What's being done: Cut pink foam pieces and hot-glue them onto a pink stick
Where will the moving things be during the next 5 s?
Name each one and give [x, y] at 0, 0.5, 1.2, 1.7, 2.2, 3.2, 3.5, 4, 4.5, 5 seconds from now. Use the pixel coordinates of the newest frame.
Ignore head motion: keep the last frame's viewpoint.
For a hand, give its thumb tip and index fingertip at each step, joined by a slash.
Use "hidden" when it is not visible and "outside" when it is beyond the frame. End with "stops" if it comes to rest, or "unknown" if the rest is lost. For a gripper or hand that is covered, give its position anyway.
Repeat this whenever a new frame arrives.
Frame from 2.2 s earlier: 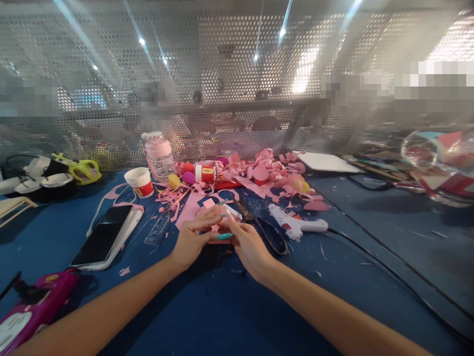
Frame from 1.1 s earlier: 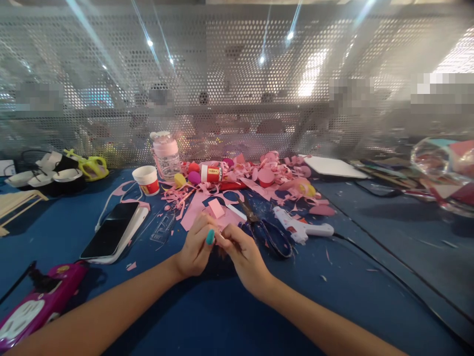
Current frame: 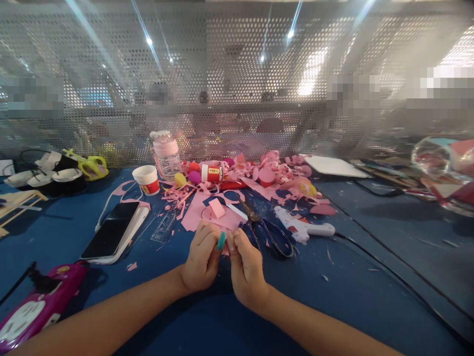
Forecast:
small pink foam piece: [227, 243] [226, 242] [228, 237] [226, 234] [223, 237] [226, 238] [226, 235] [228, 229] [224, 221] [227, 220]
left hand: [220, 241]/[224, 254] [219, 242]/[226, 238] [229, 242]/[234, 226] [230, 240]/[229, 229] [218, 231]/[221, 238] [225, 233]/[225, 243] [223, 231]/[226, 241] [231, 239]/[233, 209] [222, 223]/[228, 212] [220, 215]/[214, 209]
right hand: [231, 241]/[230, 259] [233, 240]/[232, 256] [231, 225]/[229, 239] [226, 227]/[228, 241] [224, 226]/[226, 244] [228, 228]/[229, 243] [229, 227]/[230, 243] [232, 220]/[235, 234] stops

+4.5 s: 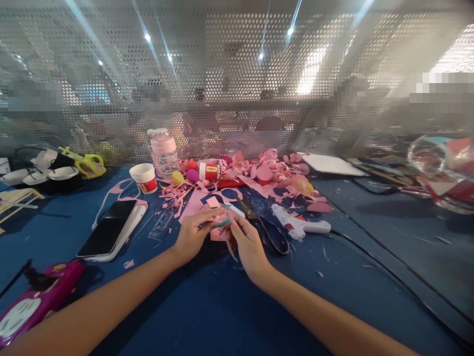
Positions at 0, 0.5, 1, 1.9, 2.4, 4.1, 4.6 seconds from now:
left hand: [219, 220]/[225, 210] [217, 212]/[212, 207] [220, 214]/[215, 207] [207, 205]/[210, 208] [201, 207]/[204, 196] [185, 174]/[184, 169] [180, 179]/[182, 173]
right hand: [229, 216]/[229, 229] [230, 215]/[230, 231] [227, 219]/[228, 233] [221, 225]/[227, 234] [221, 226]/[226, 235] [250, 154]/[241, 161] [293, 157]/[302, 165]

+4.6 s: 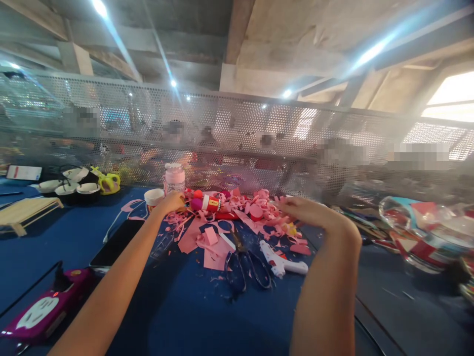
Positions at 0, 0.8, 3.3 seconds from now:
dark blue scissors: [246, 262] [246, 262] [237, 252]
red foam piece: [197, 195] [190, 185] hidden
left hand: [183, 206]/[186, 201] [185, 192]/[180, 189] [199, 208]/[204, 202]
right hand: [270, 206]/[277, 212] [257, 210]/[264, 216] [230, 219]/[232, 217]

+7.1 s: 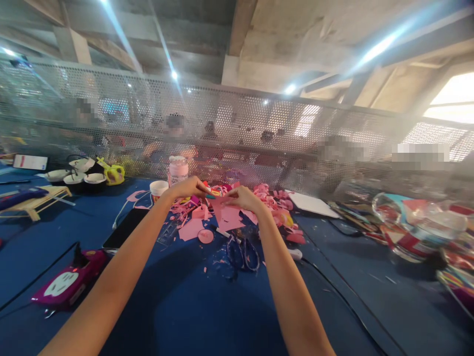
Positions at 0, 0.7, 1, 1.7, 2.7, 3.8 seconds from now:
pink foam sheet: [226, 215] [226, 216] [224, 215] [208, 210] [218, 235] [217, 248]
left hand: [207, 197]/[214, 196] [211, 196]/[217, 194] [213, 191]/[217, 189] [204, 187]/[207, 185] [220, 216]/[223, 212] [219, 220]/[218, 220]
right hand: [222, 203]/[224, 202] [221, 203]/[223, 204] [222, 204]/[226, 205] [206, 272]/[210, 238] [246, 228]/[228, 220] [222, 238]/[224, 244]

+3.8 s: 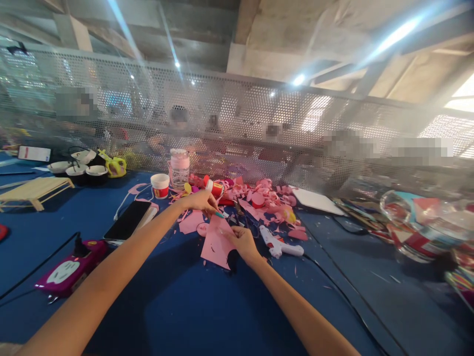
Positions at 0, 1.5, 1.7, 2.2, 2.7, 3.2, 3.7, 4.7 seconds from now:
right hand: [222, 233]/[225, 238] [222, 233]/[232, 242] stops

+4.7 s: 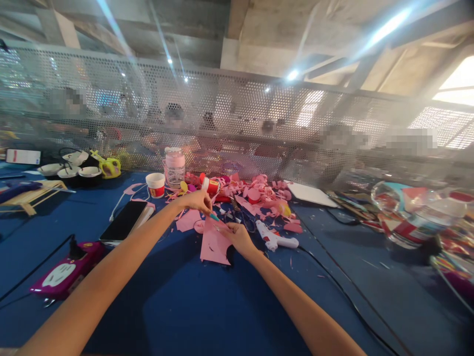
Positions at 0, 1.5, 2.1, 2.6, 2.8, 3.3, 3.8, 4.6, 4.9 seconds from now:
pink foam sheet: [216, 241] [218, 246] [220, 246] [220, 230] [220, 233] [221, 232] [222, 235] stops
left hand: [212, 216]/[211, 214] [219, 228]/[218, 226] [216, 222]/[221, 221] [210, 209]/[214, 208] [212, 211]/[215, 211] stops
right hand: [219, 228]/[229, 236] [224, 219]/[225, 227] [220, 213]/[225, 224] [213, 200]/[218, 209] [214, 202]/[218, 211] stops

